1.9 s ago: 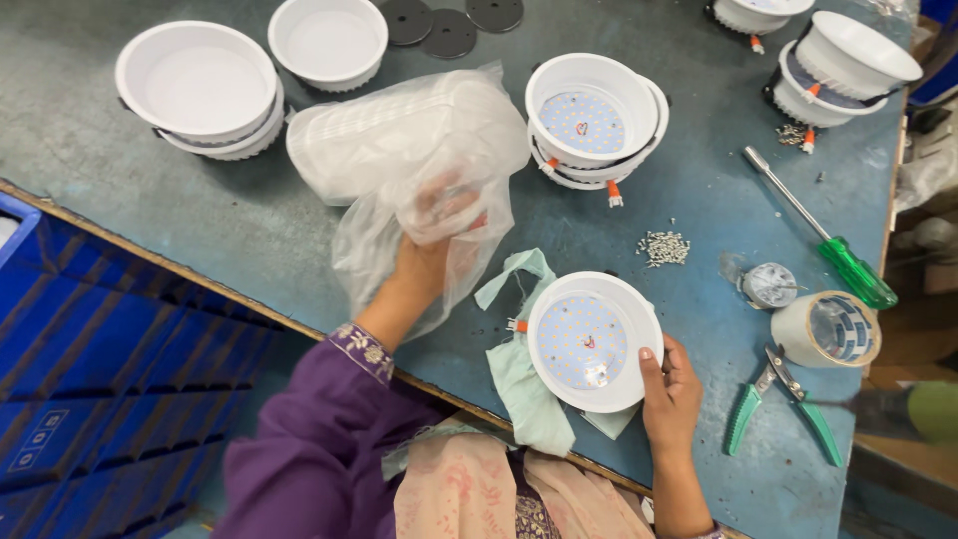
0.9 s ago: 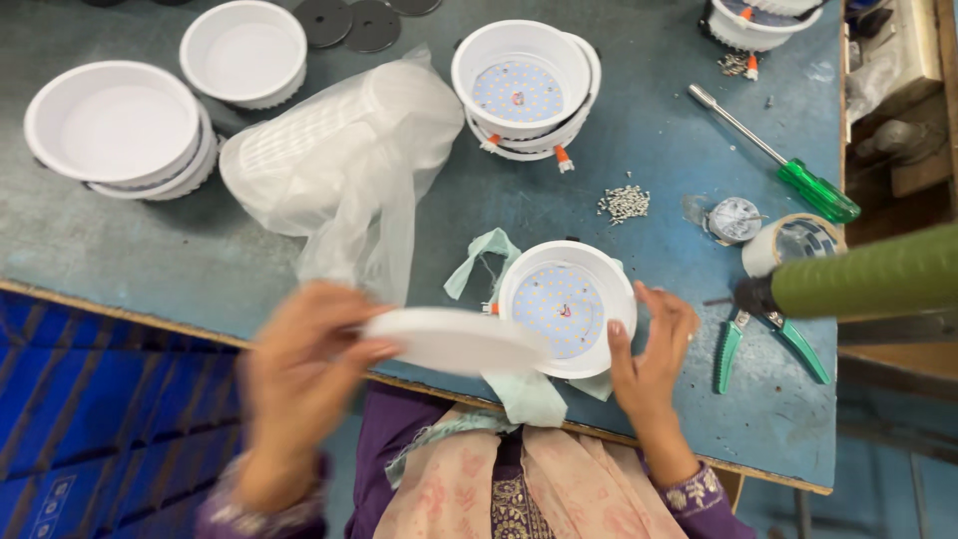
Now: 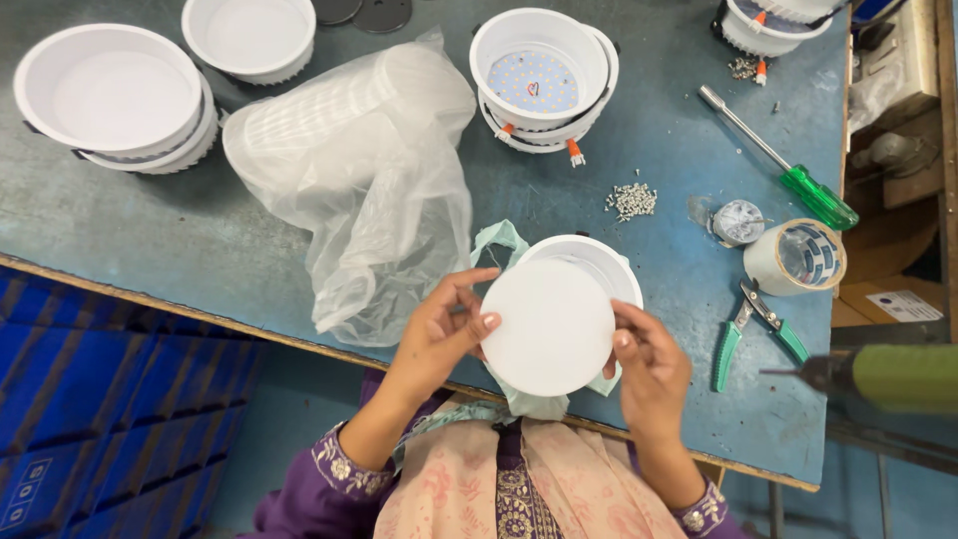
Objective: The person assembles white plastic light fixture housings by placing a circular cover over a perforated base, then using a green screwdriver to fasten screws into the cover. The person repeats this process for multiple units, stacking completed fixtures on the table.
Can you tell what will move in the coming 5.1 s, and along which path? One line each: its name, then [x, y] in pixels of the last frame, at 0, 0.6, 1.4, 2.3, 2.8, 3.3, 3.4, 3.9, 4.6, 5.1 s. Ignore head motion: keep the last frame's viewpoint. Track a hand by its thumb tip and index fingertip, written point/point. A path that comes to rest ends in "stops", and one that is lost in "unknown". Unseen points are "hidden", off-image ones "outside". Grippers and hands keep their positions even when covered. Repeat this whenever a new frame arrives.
white circular diffuser cover: [548, 326] [573, 316] [552, 291] [581, 292] [584, 285] [587, 299] [592, 297] [583, 290] [566, 313] [570, 317]
left hand: [497, 317]/[497, 274] [514, 323]/[514, 286] [502, 304]/[503, 247] [524, 299]/[523, 264] [549, 304]/[540, 276] [553, 320]/[550, 258] [547, 313]/[559, 257] [546, 339]/[535, 257] [529, 371]/[533, 305] [530, 368]/[537, 309]
right hand: [614, 336]/[615, 304] [652, 333]/[620, 286] [612, 332]/[614, 300] [663, 300]/[621, 266] [634, 331]/[624, 263] [657, 334]/[614, 257] [666, 323]/[612, 257] [623, 334]/[632, 259] [600, 373]/[595, 303] [603, 376]/[604, 312]

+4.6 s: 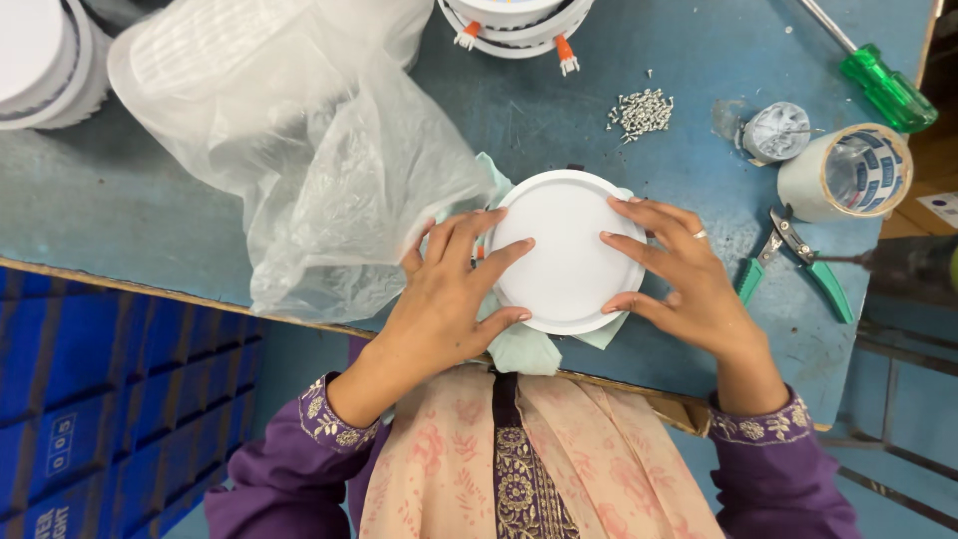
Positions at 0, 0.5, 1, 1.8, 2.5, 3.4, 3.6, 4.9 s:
white LED light housing: [566, 255] [569, 252] [568, 251] [568, 254] [580, 254] [573, 264] [566, 289] [578, 219]
white circular diffuser cover: [566, 252] [570, 257] [569, 255] [568, 251] [582, 236] hidden hidden [582, 231]
left hand: [524, 319]/[525, 247] [525, 317]/[531, 251] [533, 311]/[535, 258] [544, 348]/[547, 297] [505, 219]/[512, 177] [570, 239]/[598, 182] [557, 262]/[583, 219] [574, 201]/[560, 122]
right hand: [604, 314]/[599, 239] [608, 320]/[610, 249] [606, 313]/[613, 248] [577, 354]/[585, 309] [659, 231]/[671, 207] [577, 267]/[614, 213] [563, 296]/[596, 252] [653, 208]/[657, 137]

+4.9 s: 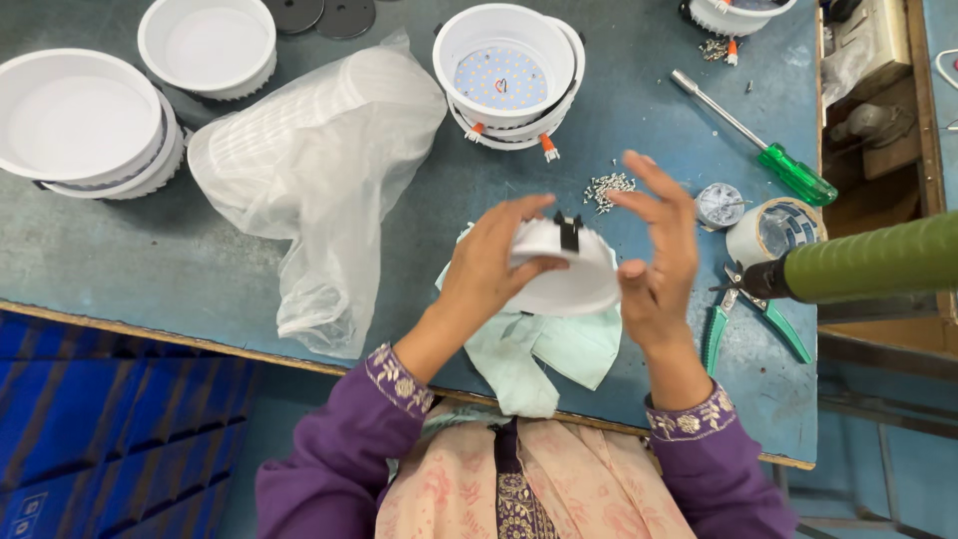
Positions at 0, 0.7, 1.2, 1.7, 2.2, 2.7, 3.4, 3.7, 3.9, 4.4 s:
white LED light housing: [563, 266] [540, 244] [541, 241] [535, 241] [536, 242] [545, 258] [555, 313] [549, 317] [545, 325] [550, 327]
white circular diffuser cover: [566, 287] [540, 244] [541, 241] [537, 242] [538, 243] [542, 273] hidden hidden hidden hidden
left hand: [558, 263]/[543, 201] [523, 190]/[516, 170] [536, 233]/[515, 175] [525, 299]/[507, 194] [524, 291]/[501, 195] [552, 255]/[542, 196] [542, 315]/[559, 272] [543, 320]/[556, 272] [543, 329]/[549, 281] [550, 324]/[554, 287]
right hand: [619, 256]/[619, 208] [546, 292]/[598, 207] [546, 284]/[604, 202] [555, 280]/[594, 212] [556, 282]/[590, 215] [571, 285]/[612, 219] [576, 288]/[582, 281] [570, 287]/[576, 283] [564, 298]/[572, 294] [569, 308]/[577, 297]

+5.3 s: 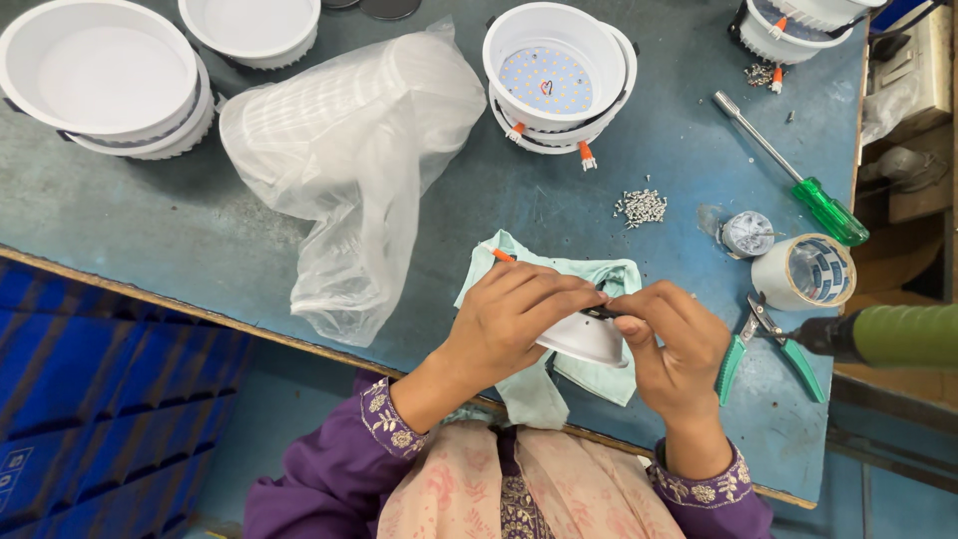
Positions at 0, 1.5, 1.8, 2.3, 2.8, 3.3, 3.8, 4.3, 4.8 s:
white LED light housing: [581, 332] [575, 334] [569, 332] [569, 335] [559, 342] [567, 334] [569, 331] [569, 330] [582, 327]
small silver screw: hidden hidden hidden hidden hidden hidden [655, 245] [656, 247] [609, 331]
left hand: [564, 315]/[593, 291] [549, 313]/[588, 292] [542, 312]/[579, 289] [528, 323]/[590, 302] [510, 339]/[573, 289] [517, 327]/[576, 274] [523, 322]/[583, 269] [536, 321]/[588, 266] [576, 325]/[624, 263]
right hand: [614, 313]/[614, 303] [596, 326]/[606, 306] [584, 330]/[599, 306] [593, 303]/[613, 294] [649, 246]/[646, 238] [635, 237]/[642, 234] [656, 245]/[666, 243] [664, 241]/[663, 239] [612, 333]/[619, 323]

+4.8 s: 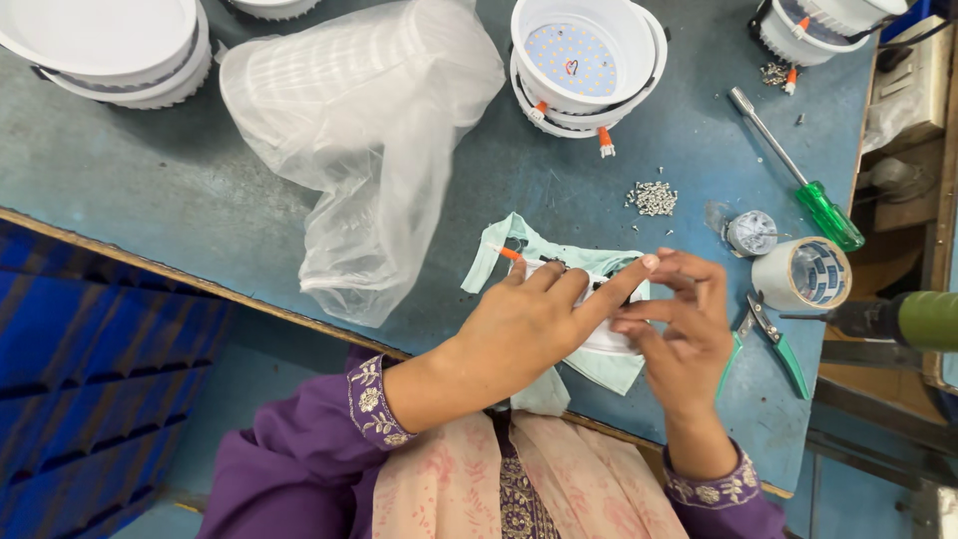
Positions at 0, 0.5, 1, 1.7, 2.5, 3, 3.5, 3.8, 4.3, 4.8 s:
small silver screw: [614, 322] [610, 323] [611, 321] [612, 317] [597, 311] [601, 308] hidden hidden hidden hidden
left hand: [584, 314]/[643, 255] [583, 316]/[638, 254] [580, 313]/[634, 248] [572, 308]/[633, 249] [570, 309]/[627, 247] [570, 308]/[630, 249] [568, 305]/[628, 247] [574, 309]/[630, 249] [561, 299]/[627, 243] [529, 299]/[602, 241]
right hand: [616, 324]/[625, 315] [606, 317]/[618, 310] [615, 326]/[609, 311] [617, 322]/[627, 312] [601, 324]/[610, 301] [611, 317]/[614, 299] [611, 316]/[610, 306] [607, 318]/[612, 310] [696, 305]/[720, 305] [658, 305]/[662, 293]

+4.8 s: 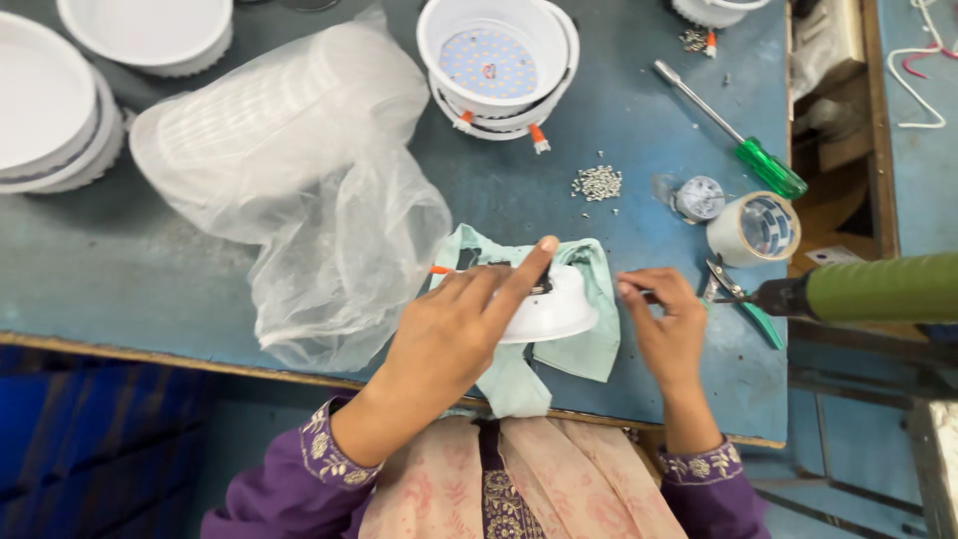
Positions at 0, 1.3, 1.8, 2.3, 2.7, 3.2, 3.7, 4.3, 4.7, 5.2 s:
olive green electric screwdriver: [865, 289] [865, 289] [865, 289] [865, 289] [865, 289] [865, 289] [865, 289] [778, 375] [756, 371] [739, 363]
left hand: [489, 306]/[543, 238] [506, 313]/[562, 267] [542, 323]/[578, 280] [555, 320]/[593, 275] [543, 317]/[595, 278] [541, 314]/[590, 274] [518, 310]/[574, 266] [519, 301]/[582, 260] stops
right hand: [623, 284]/[625, 271] [593, 310]/[586, 303] [574, 324]/[573, 313] [581, 324]/[585, 311] [583, 315]/[592, 302] [583, 317]/[588, 297] [949, 321]/outside [956, 425]/[907, 368] [882, 392]/[873, 344] [861, 386]/[859, 335]

